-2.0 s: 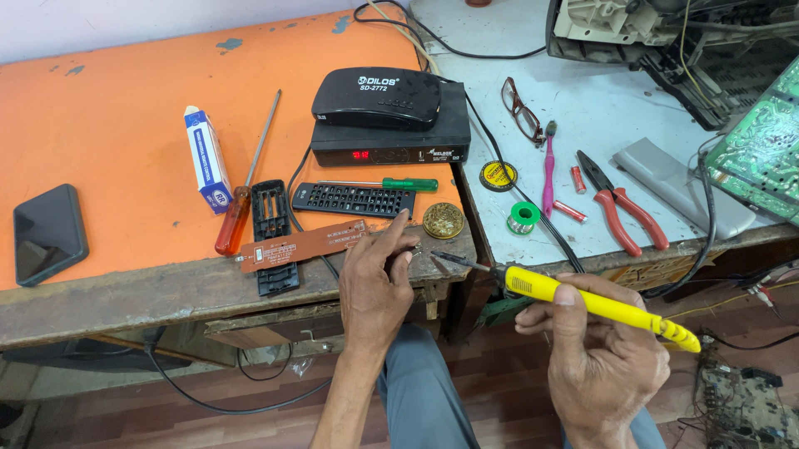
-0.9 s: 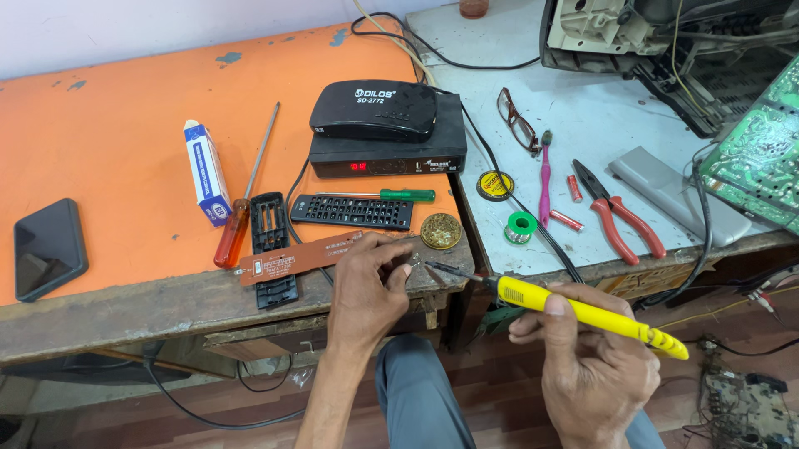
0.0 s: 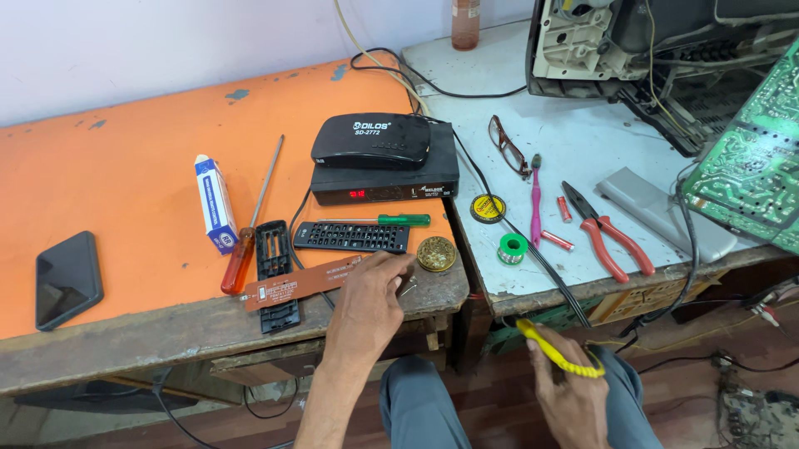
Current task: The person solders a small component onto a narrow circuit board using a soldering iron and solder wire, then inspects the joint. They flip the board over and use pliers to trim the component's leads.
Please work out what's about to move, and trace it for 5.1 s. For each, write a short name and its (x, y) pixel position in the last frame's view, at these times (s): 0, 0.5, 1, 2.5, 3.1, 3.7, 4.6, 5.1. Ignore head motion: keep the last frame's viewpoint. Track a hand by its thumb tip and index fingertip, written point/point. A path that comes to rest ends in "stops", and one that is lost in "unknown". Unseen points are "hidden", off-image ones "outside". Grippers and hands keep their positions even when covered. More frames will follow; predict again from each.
narrow brown and green circuit board: (305, 282) (305, 282) (305, 282) (305, 282) (299, 286) (345, 323) (377, 335) (383, 335)
small component with wire leads: (408, 287) (408, 287) hidden (426, 300) (413, 286) hidden hidden (378, 274)
left hand: (395, 283)/(409, 257) (401, 279)/(415, 267) (417, 284)/(414, 278) (411, 287)/(415, 297) (348, 288)/(343, 250) (356, 273)/(348, 243) (369, 291)/(362, 271) (380, 291)/(372, 260)
right hand: (535, 345)/(541, 329) (529, 359)/(541, 341) (488, 372)/(493, 341) (441, 292)/(438, 294) (423, 295)/(425, 284) (412, 297)/(414, 281) (396, 280)/(401, 270) (387, 272)/(386, 266)

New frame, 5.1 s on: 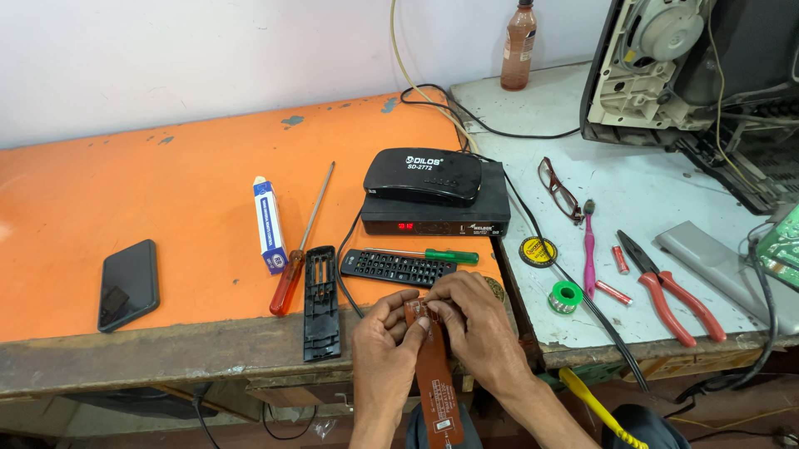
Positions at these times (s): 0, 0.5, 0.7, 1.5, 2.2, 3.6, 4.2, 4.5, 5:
narrow brown and green circuit board: (432, 372) (432, 368) (433, 372) (434, 373) (434, 367) (441, 394) (451, 398) (453, 398) (466, 390)
small component with wire leads: (423, 306) (425, 304) (426, 303) (430, 301) (431, 299) (445, 326) (459, 335) (458, 334) (478, 332)
left hand: (426, 324)/(418, 291) (426, 316)/(425, 303) (425, 316)/(425, 304) (422, 311)/(425, 306) (425, 310)/(427, 305) (435, 329)/(437, 320) (447, 336)/(451, 324) (447, 334)/(450, 323) (453, 338)/(457, 328)
right hand: (434, 305)/(434, 298) (431, 310)/(431, 303) (430, 309)/(429, 302) (441, 305)/(429, 293) (442, 296)/(437, 295) (456, 326)/(450, 326) (468, 330)/(461, 335) (468, 326)/(462, 325) (479, 351)/(483, 333)

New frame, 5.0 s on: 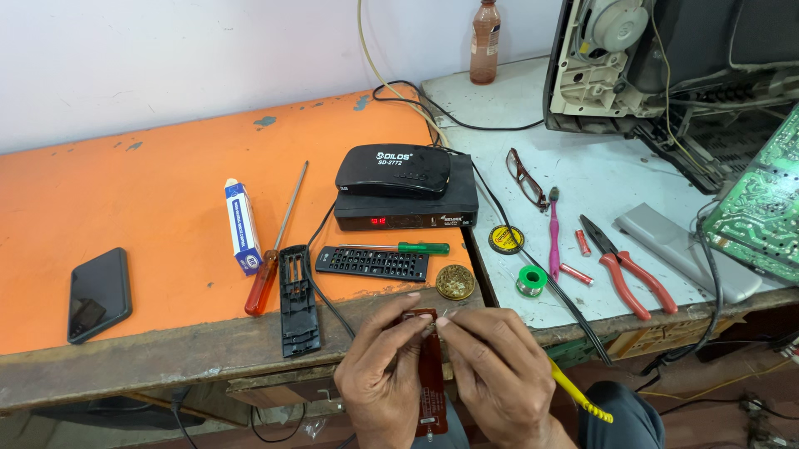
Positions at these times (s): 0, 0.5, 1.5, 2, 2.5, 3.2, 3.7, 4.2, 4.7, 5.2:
narrow brown and green circuit board: (431, 372) (436, 369) (442, 387) (454, 390) (448, 390) (450, 382) (454, 388) (459, 388) stops
small component with wire leads: (443, 317) (442, 328) (464, 324) (459, 314) (443, 317) (437, 317) (432, 321) (438, 329) (441, 331) (447, 328)
left hand: (422, 325)/(425, 314) (429, 326)/(401, 282) (443, 336)/(427, 312) (450, 336)/(427, 301) (439, 332)/(438, 313) (426, 330)/(427, 315) (423, 331)/(421, 319) (428, 337)/(422, 330) (433, 340)/(430, 335) (438, 344)/(436, 334)
right hand: (446, 335)/(446, 317) (452, 334)/(454, 322) (465, 319)/(473, 321) (461, 316)/(464, 316) (456, 326)/(452, 314) (451, 327)/(445, 308) (449, 332)/(441, 311) (453, 340)/(458, 312) (453, 345)/(454, 325) (455, 345)/(455, 326)

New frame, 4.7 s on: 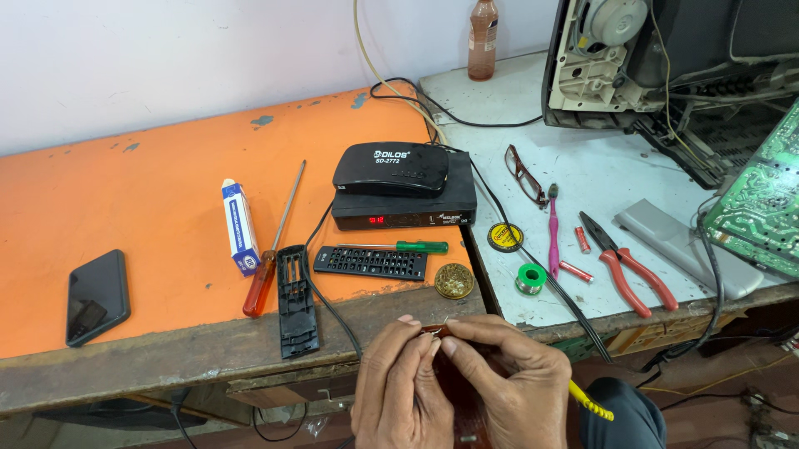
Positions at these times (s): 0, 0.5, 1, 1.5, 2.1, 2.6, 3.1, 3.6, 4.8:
small component with wire leads: (439, 331) (445, 327) (445, 326) (456, 331) (457, 336) (455, 335) (445, 337) (438, 341) (441, 344)
left hand: (431, 339)/(428, 335) (436, 343)/(434, 334) (438, 345)/(433, 338) (446, 344)/(435, 324) (442, 353)/(445, 330) (442, 347)/(449, 330) (433, 345)/(437, 333) (423, 348)/(432, 335) (430, 349)/(434, 335)
right hand: (451, 345)/(453, 324) (453, 344)/(453, 325) (456, 341)/(459, 320) (466, 338)/(472, 329) (466, 342)/(468, 339) (462, 346)/(467, 339) (459, 349)/(460, 329) (453, 352)/(450, 340) (457, 347)/(453, 326)

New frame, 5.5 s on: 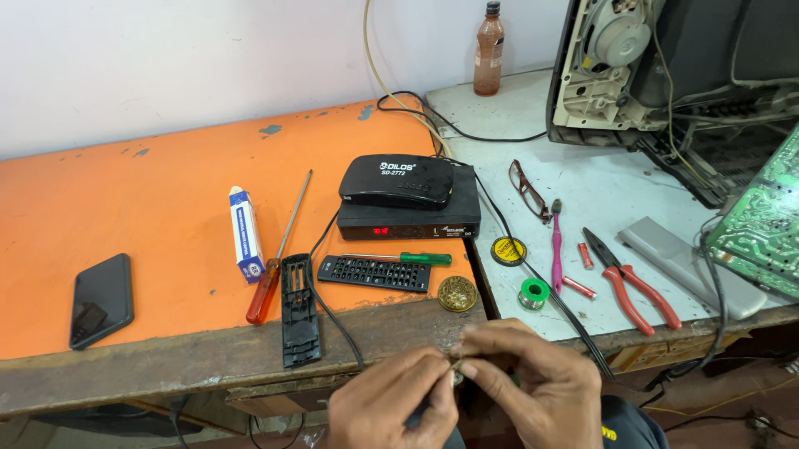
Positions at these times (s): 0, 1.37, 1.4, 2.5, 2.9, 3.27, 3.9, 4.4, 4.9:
narrow brown and green circuit board: (468, 393) (418, 341) (419, 342) (418, 343) (418, 345) (415, 340) (467, 394) (478, 400) (463, 395)
small component with wire leads: (456, 372) hidden hidden hidden hidden hidden (473, 403) (488, 419) (504, 434)
left hand: (452, 374)/(446, 369) (455, 419)/(447, 401) (455, 419)/(447, 402) (446, 413)/(446, 403) (449, 411)/(448, 397) (451, 405)/(450, 386) (466, 394)/(453, 393) (484, 420)/(474, 410) (497, 436)/(486, 436)
right hand: (473, 357)/(473, 327) (484, 397)/(476, 380) (483, 398)/(475, 382) (470, 406)/(465, 387) (478, 397)/(471, 385) (476, 392)/(472, 369) (480, 397)/(482, 373) (502, 419)/(501, 391) (514, 433)/(522, 411)

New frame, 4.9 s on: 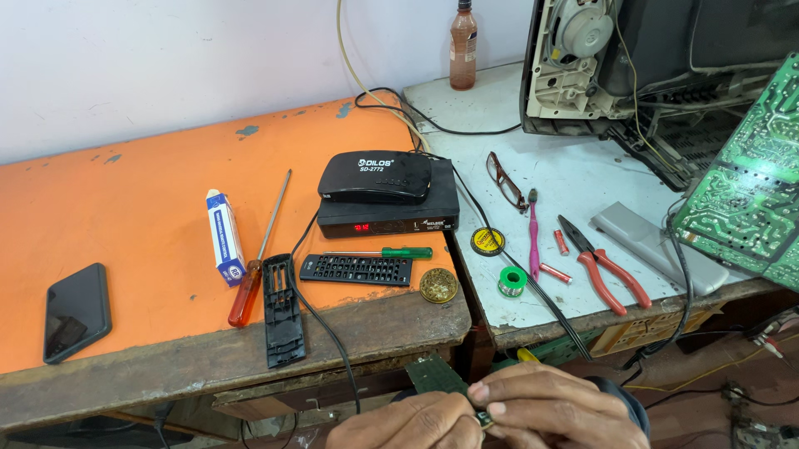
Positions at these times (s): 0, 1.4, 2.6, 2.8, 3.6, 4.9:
narrow brown and green circuit board: (442, 383) (453, 389) (459, 373) (457, 371) (431, 346) (401, 331)
small component with wire leads: (482, 418) hidden hidden hidden (447, 387) hidden
left hand: (476, 420)/(465, 422) (476, 433)/(465, 414) (441, 417)/(448, 402) (461, 412)/(463, 406) (412, 398)/(379, 385) (433, 407)/(434, 389)
right hand: (492, 416)/(498, 395) outside/(497, 419) (461, 431)/(485, 407) (460, 423)/(484, 403) (449, 370)/(465, 364) (468, 393)/(459, 382)

